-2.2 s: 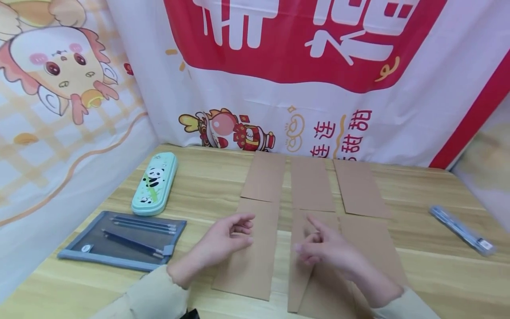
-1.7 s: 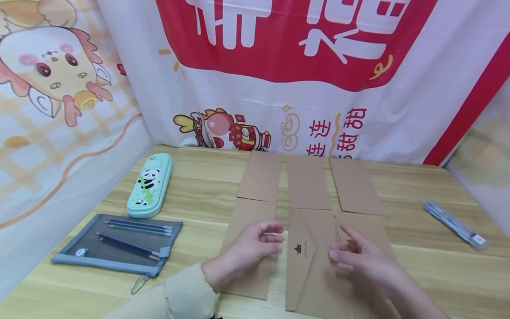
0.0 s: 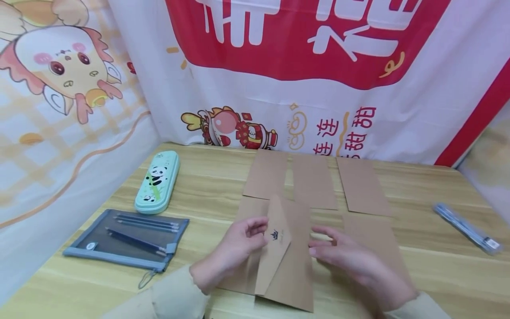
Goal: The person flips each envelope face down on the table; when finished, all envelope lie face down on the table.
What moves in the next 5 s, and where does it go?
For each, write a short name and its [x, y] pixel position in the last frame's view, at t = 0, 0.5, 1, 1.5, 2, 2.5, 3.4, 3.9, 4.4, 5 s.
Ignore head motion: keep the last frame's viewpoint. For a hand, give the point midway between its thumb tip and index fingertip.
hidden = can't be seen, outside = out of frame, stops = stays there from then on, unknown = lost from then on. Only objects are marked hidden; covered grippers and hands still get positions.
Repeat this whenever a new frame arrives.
brown paper envelope with crown logo: [286, 253] [277, 247] [294, 250] [302, 243] [301, 242] [304, 240] [323, 220] [319, 230] [317, 254] [316, 259]
left hand: [263, 229] [261, 218] [293, 215] [305, 216] [303, 213] [299, 209] [290, 223] [285, 221] [286, 240] [286, 248]
right hand: [307, 238] [291, 235] [296, 235] [315, 227] [297, 220] [297, 221] [345, 205] [335, 221] [333, 245] [332, 254]

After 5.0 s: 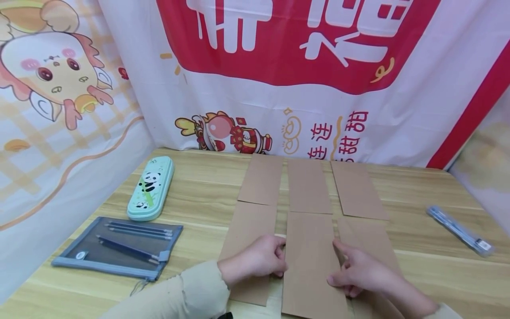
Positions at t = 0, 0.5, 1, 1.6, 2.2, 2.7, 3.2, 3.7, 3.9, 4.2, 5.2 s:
brown paper envelope with crown logo: [373, 267] [373, 267] [373, 267] [373, 267] [373, 267] [374, 269] [361, 267] [343, 262] [350, 264] [358, 268] [375, 258]
left hand: [282, 254] [281, 256] [290, 243] [334, 238] [346, 246] [347, 245] [332, 238] [321, 228] [334, 224] [356, 221] [370, 218]
right hand: [328, 259] [325, 260] [341, 247] [397, 243] [395, 249] [395, 250] [376, 245] [353, 241] [354, 241] [358, 241] [370, 225]

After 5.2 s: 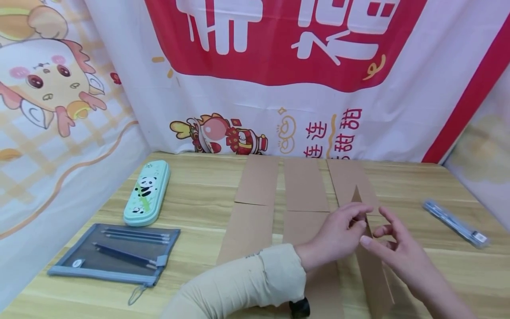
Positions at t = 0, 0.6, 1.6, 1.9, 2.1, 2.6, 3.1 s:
brown paper envelope with crown logo: [372, 255] [375, 254] [383, 234] [376, 250] [378, 257] [379, 265] [377, 265]
left hand: [366, 215] [363, 217] [340, 217] [339, 224] [342, 233] [344, 249] [346, 254]
right hand: [367, 222] [364, 227] [400, 217] [389, 229] [392, 240] [395, 254] [393, 256]

